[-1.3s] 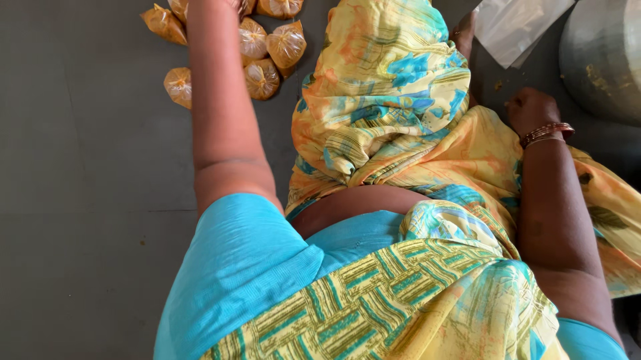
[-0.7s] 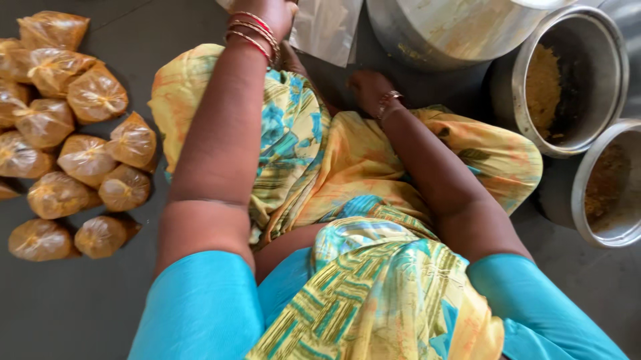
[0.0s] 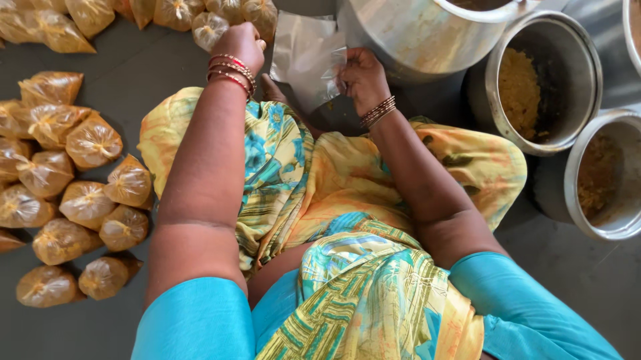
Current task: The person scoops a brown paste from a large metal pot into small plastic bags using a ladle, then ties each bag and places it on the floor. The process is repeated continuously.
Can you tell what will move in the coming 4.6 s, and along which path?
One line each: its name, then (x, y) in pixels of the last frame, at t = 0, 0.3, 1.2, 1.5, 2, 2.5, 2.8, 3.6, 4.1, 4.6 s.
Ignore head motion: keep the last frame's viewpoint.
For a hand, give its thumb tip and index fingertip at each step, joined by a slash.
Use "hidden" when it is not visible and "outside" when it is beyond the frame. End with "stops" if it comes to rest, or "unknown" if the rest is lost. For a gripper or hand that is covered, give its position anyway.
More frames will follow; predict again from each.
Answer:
small clear plastic bag: (317, 68) (357, 72) (356, 62) (352, 80) (356, 87) (335, 100) (335, 107) (306, 94) (327, 85) (351, 80)
left hand: (268, 40)/(258, 39) (308, 45)/(307, 52) (334, 69)/(319, 26) (348, 74)/(346, 48) (342, 88)/(342, 75) (328, 90)/(324, 84) (312, 103)/(318, 94) (286, 78)/(289, 76) (294, 75)/(295, 60) (324, 77)/(321, 56)
right hand: (344, 74)/(344, 58) (372, 81)/(367, 58) (355, 86)/(368, 70) (352, 95)/(367, 82) (365, 82)/(369, 81) (345, 98)/(346, 92) (344, 95)/(344, 89) (322, 113)/(325, 99) (351, 85)/(351, 73) (365, 81)/(368, 68)

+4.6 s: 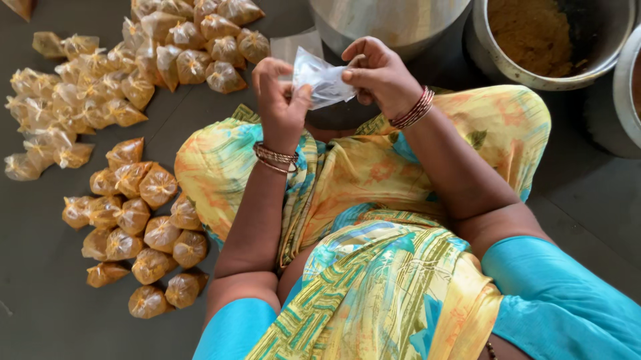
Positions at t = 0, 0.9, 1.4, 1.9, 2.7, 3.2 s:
small clear plastic bag: (320, 82) (337, 77) (336, 96) (323, 93) (332, 101) (326, 110)
left hand: (304, 86)/(292, 70) (332, 118)/(331, 69) (329, 109)/(338, 77) (318, 107)/(315, 83) (320, 110)/(323, 86) (308, 110)/(311, 94)
right hand: (346, 73)/(346, 59) (395, 105)/(376, 79) (419, 46)/(406, 32) unknown

